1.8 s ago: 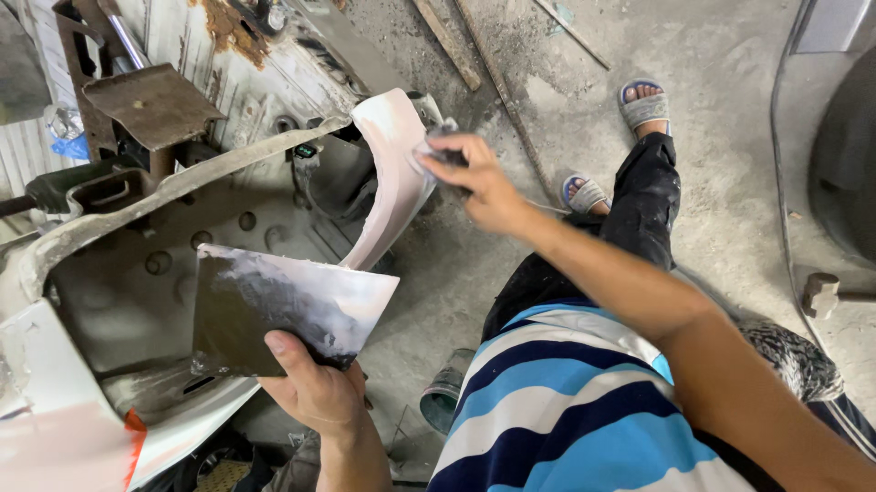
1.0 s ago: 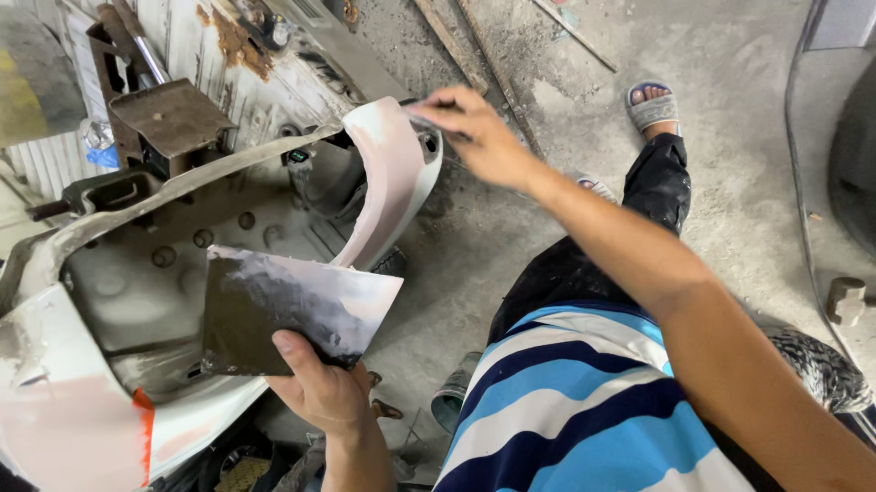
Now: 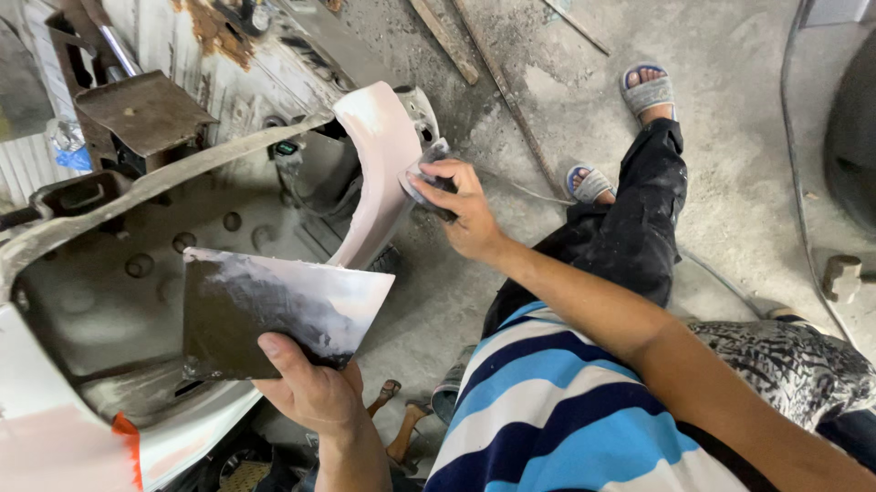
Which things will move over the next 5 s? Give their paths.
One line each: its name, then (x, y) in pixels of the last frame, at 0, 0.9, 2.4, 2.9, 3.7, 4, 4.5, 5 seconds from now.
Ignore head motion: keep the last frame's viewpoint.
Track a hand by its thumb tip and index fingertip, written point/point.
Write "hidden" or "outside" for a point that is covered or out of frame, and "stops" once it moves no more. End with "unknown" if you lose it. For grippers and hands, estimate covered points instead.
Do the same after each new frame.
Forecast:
large metal putty plate: (278, 313) (351, 256) (373, 261) (383, 279) (389, 277) (431, 278) (560, 207) (494, 266)
small metal putty spreader: (430, 187) (575, 154) (497, 48) (440, 60) (468, 157) (487, 153) (703, 151) (604, 373)
left hand: (272, 342)/(258, 297) (315, 279)/(331, 236) (345, 273)/(350, 237) (359, 298)/(366, 264) (368, 297)/(371, 262) (412, 291)/(413, 268) (529, 208)/(551, 180) (454, 277)/(472, 236)
right hand: (430, 205)/(410, 183) (599, 190)/(531, 154) (478, 34)/(466, 25) (419, 36)/(407, 38) (446, 141)/(436, 127) (475, 137)/(466, 114) (650, 144)/(611, 115) (608, 360)/(580, 370)

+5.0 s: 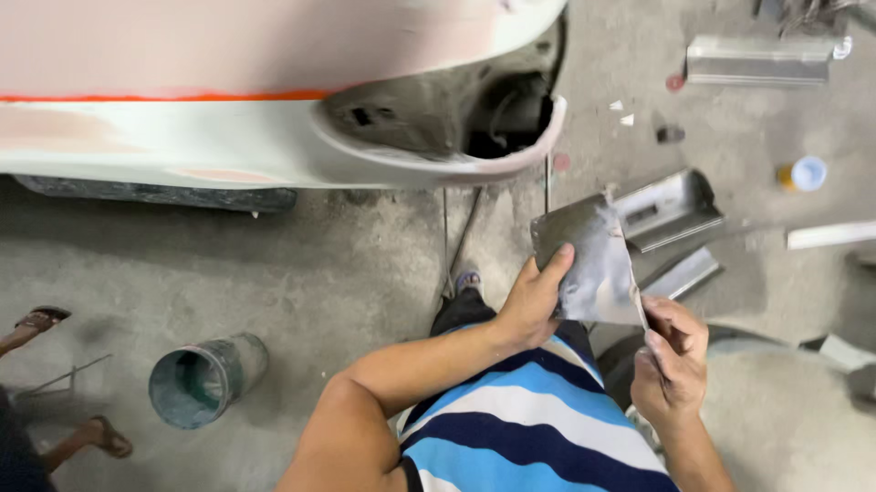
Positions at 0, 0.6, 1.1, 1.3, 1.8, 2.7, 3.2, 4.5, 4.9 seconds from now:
large metal putty plate: (587, 262) (451, 266) (425, 276) (455, 302) (443, 371) (192, 415) (23, 431) outside outside
small metal putty spreader: (654, 342) (581, 261) (552, 306) (554, 381) (571, 314) (386, 283) (110, 314) outside outside
left hand: (565, 248)/(577, 239) (430, 270)/(450, 273) (394, 294)/(411, 283) (427, 311)/(453, 287) (419, 390)/(428, 358) (190, 444)/(182, 422) (6, 454)/(15, 431) outside outside
right hand: (652, 339)/(651, 332) (582, 291)/(543, 272) (550, 358)/(504, 356) (580, 399)/(554, 429) (589, 334)/(541, 360) (421, 222)/(369, 278) (94, 263)/(97, 305) outside outside

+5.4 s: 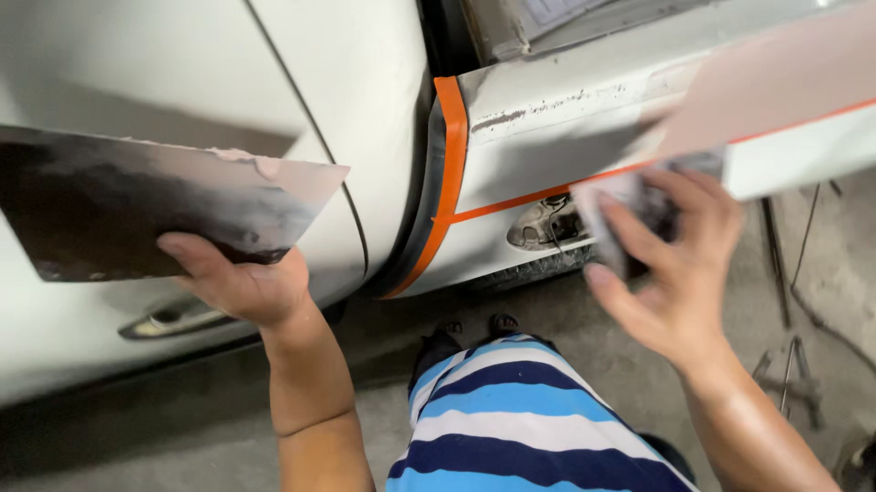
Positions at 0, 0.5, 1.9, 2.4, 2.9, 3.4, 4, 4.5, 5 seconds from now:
large metal putty plate: (157, 202) (146, 222) (158, 226) (184, 232) (191, 236) (179, 236) (375, 181) (172, 227) (164, 223)
small metal putty spreader: (650, 208) (550, 167) (561, 165) (570, 88) (573, 72) (560, 85) (544, 175) (549, 160) (555, 149)
left hand: (180, 244)/(195, 183) (158, 244)/(220, 211) (181, 240)/(204, 196) (187, 246)/(204, 195) (196, 255)/(219, 203) (199, 238)/(233, 198) (366, 217)/(365, 171) (206, 258)/(145, 215) (191, 251)/(162, 191)
right hand: (594, 273)/(609, 216) (484, 222)/(490, 162) (504, 239)/(485, 186) (575, 184)/(507, 159) (587, 179)/(522, 148) (559, 188)/(500, 147) (485, 274)/(470, 209) (490, 217)/(497, 156) (490, 212)/(500, 153)

